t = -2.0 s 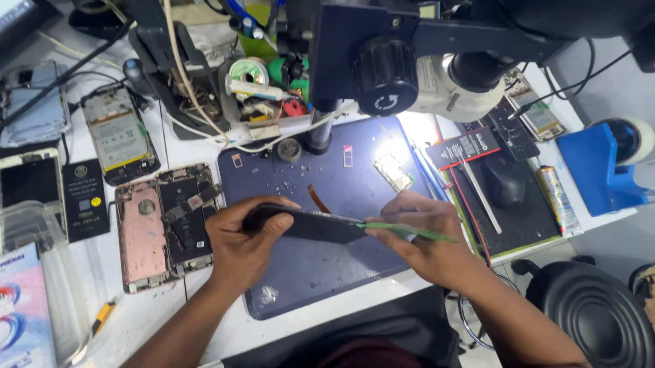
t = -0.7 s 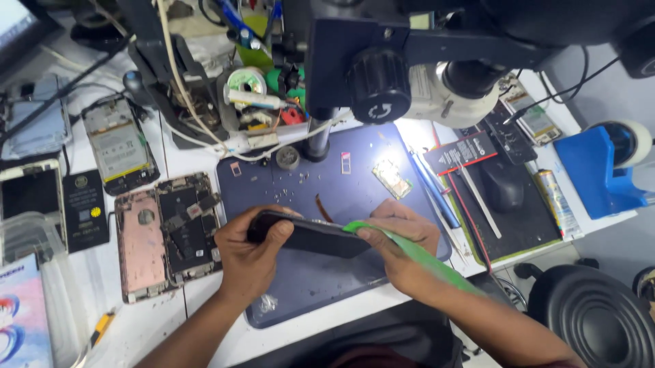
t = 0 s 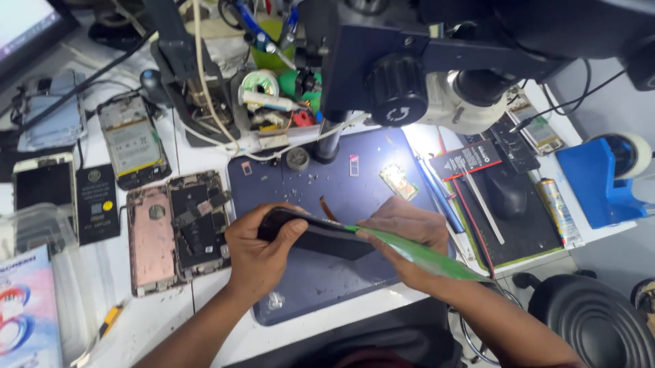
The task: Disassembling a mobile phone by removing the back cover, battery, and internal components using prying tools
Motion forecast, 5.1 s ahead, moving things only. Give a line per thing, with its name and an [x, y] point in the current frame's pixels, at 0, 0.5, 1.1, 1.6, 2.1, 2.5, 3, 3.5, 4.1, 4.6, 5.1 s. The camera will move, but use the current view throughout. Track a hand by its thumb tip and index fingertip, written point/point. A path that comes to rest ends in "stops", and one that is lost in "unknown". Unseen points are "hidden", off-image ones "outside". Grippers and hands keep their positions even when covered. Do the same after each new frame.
green plastic prying sheet: [420, 256] [392, 256] [338, 275] [391, 246] [455, 237] [445, 274] [419, 282] [369, 273] [357, 273] [361, 263] [395, 244]
black phone display panel: [319, 234] [318, 233] [283, 233] [306, 226] [334, 223] [336, 227] [339, 231] hidden hidden hidden hidden
phone mid-frame chassis: [320, 221] [316, 218] [287, 222] [306, 214] [339, 204] [341, 209] [339, 209] hidden hidden hidden hidden
left hand: [302, 218]/[295, 213] [310, 221]/[303, 216] [309, 226]/[307, 223] [328, 231]/[320, 210] [373, 241]/[319, 181] [364, 236]/[325, 182] [363, 249]/[334, 188] [373, 251]/[345, 187] [362, 222]/[368, 193] [391, 233]/[388, 205] [400, 270]/[363, 191]
right hand: [359, 230]/[358, 231] [361, 248]/[335, 218] [302, 245]/[299, 231] [334, 233]/[330, 238] [372, 215]/[381, 220] [376, 231]/[379, 225] [366, 237]/[356, 212] [361, 241]/[344, 215] [384, 225]/[367, 223] [399, 222]/[379, 238] [450, 231]/[404, 224]

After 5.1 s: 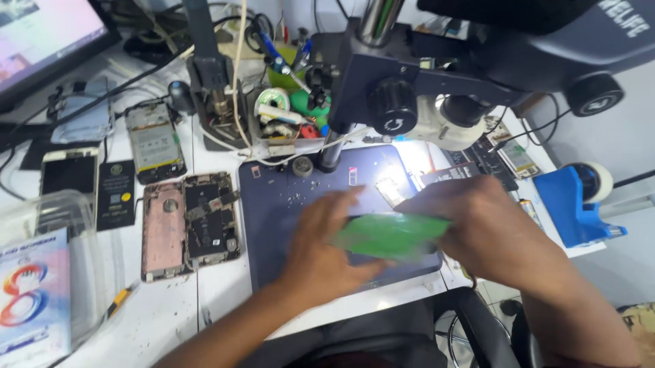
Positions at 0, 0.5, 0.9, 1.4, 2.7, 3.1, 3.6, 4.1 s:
green plastic prying sheet: [389, 235] [427, 232] [425, 243] [397, 258] [288, 278] [350, 250] [399, 183] [396, 182]
black phone display panel: hidden [336, 245] [336, 245] [336, 244] hidden [309, 240] [342, 234] [335, 221]
phone mid-frame chassis: hidden [336, 227] [337, 228] [332, 230] [375, 236] [310, 231] [349, 250] [353, 237]
left hand: [392, 264]/[363, 190] [322, 240]/[303, 229] [322, 242]/[302, 233] [320, 245]/[300, 236] [310, 268]/[303, 233] [309, 247]/[302, 227] [335, 259]/[331, 208] [329, 251]/[318, 197]
right hand: [436, 226]/[398, 218] [380, 238]/[383, 230] [384, 238]/[383, 237] [370, 252]/[371, 239] [297, 245]/[291, 242] [349, 242]/[341, 235] [373, 214]/[376, 205] [370, 198]/[370, 197]

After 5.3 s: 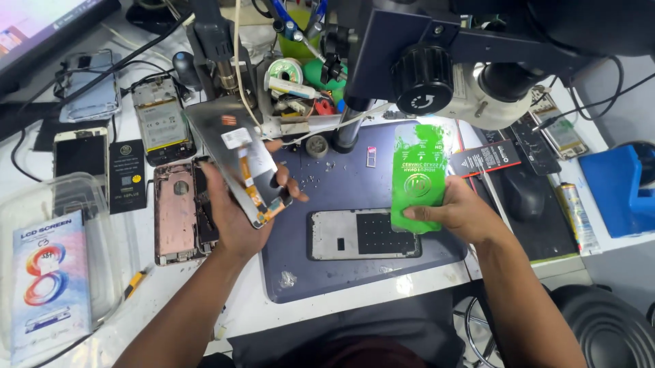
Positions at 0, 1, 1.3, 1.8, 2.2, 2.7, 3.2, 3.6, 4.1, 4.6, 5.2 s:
green plastic prying sheet: [419, 178] [410, 178] [400, 174] stops
black phone display panel: [239, 162] [303, 196] [312, 201] [314, 205] [312, 205] [320, 192] [317, 193] [201, 149] [146, 132] stops
left hand: [198, 169]/[277, 147] [271, 181]/[341, 203] [281, 185]/[349, 210] [282, 192]/[350, 211] [300, 209]/[332, 208] [331, 211]/[326, 182] [322, 208]/[316, 166] [218, 164]/[205, 127] [138, 143]/[143, 118] [279, 179]/[282, 179] [356, 262]/[357, 215]
right hand: [397, 216]/[397, 200] [415, 201]/[422, 174] [403, 183]/[406, 165] [408, 186]/[405, 172] [409, 185]/[405, 172] [410, 184]/[404, 172] [408, 188]/[403, 175] [406, 184]/[401, 176] [409, 183]/[403, 176] [418, 168]/[420, 166] [442, 175]/[452, 174]

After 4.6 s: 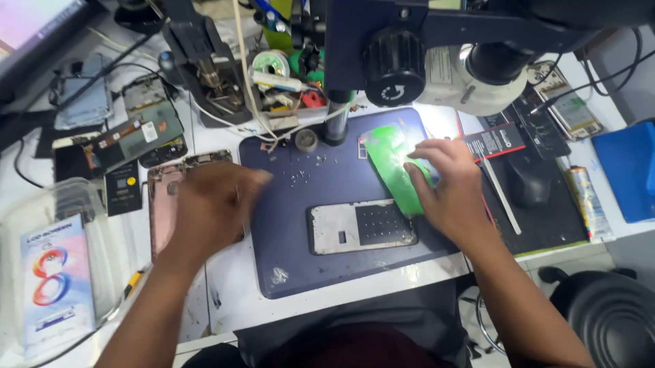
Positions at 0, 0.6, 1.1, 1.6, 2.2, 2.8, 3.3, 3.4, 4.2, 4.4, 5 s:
phone mid-frame chassis: [361, 226] [356, 235] [353, 237] [353, 239] [352, 239] [352, 239] [352, 240] [353, 240] [353, 239] [352, 239] [354, 244]
blue-handled scraper knife: [463, 210] [463, 210] [463, 210] [454, 179] [415, 201] [407, 215] [377, 219] [375, 216] [377, 222] [370, 221] [366, 219]
left hand: [263, 180]/[267, 180] [347, 260]/[346, 213] [343, 267]/[343, 213] [341, 262]/[344, 216] [341, 265]/[335, 223] [339, 264]/[333, 224] [339, 264]/[333, 226] [341, 263]/[333, 225] [341, 264]/[333, 224] [342, 265]/[332, 222] [340, 267]/[332, 229]
right hand: [408, 163]/[410, 160] [435, 169]/[446, 167] [467, 198]/[458, 177] [467, 207]/[452, 193] [436, 231]/[423, 223] [426, 246]/[425, 234] [407, 239]/[395, 216] [406, 237]/[394, 213] [401, 243]/[394, 221] [392, 240]/[381, 215] [384, 237]/[366, 211]

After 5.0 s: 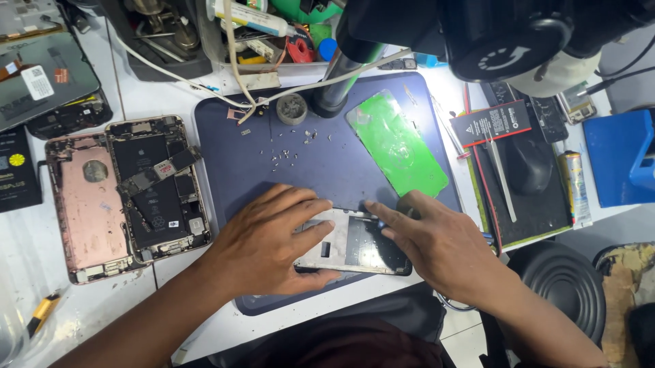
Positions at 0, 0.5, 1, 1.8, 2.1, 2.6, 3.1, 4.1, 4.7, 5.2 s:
phone mid-frame chassis: [351, 241] [351, 242] [350, 242] [352, 241] [352, 242] [348, 229] [325, 210] [316, 223] [314, 216] [314, 216]
blue-handled scraper knife: [382, 222] [379, 221] [378, 221] [489, 164] [472, 158] [459, 179] stops
long metal tweezers: [501, 178] [501, 178] [501, 178] [501, 178] [501, 178] [491, 157] [478, 191] [433, 222] [420, 243] [433, 235]
left hand: [340, 273]/[329, 227] [341, 274]/[327, 227] [341, 273]/[328, 227] [334, 276]/[333, 231] [334, 274]/[332, 230] [342, 265]/[342, 224] [346, 259]/[328, 222] [348, 266]/[335, 237] [331, 232]/[328, 229] [337, 243]/[335, 240]
right hand: [389, 234]/[367, 202] [388, 230]/[371, 204] [387, 229]/[369, 204] [466, 168]/[468, 173] [451, 168]/[461, 155] [490, 167]/[499, 173] [455, 214]/[431, 175] [374, 218]/[368, 208] [357, 250]/[352, 235] [372, 248]/[364, 239]

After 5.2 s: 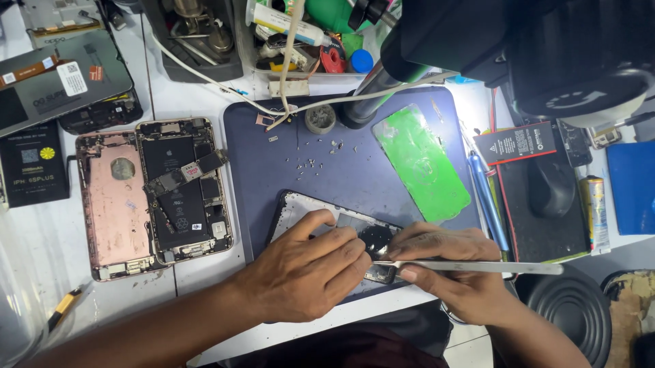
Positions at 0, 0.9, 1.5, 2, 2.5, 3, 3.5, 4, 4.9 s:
long metal tweezers: [471, 267] [469, 253] [464, 255] [459, 250] [455, 248] [436, 239] [445, 246] [441, 247] [412, 235]
left hand: [365, 263]/[361, 258] [373, 284]/[358, 246] [372, 282]/[358, 246] [371, 282]/[356, 247] [369, 282]/[356, 246] [370, 283]/[355, 248] [370, 285]/[355, 248] [369, 283]/[357, 246] [374, 285]/[357, 247]
right hand: [399, 271]/[391, 260] [394, 235]/[393, 229] [394, 237]/[390, 231] [389, 233]/[385, 228] [382, 232]/[377, 225] [372, 226]/[365, 222] [383, 230]/[374, 228] [376, 229]/[369, 225] [347, 219]/[338, 212]

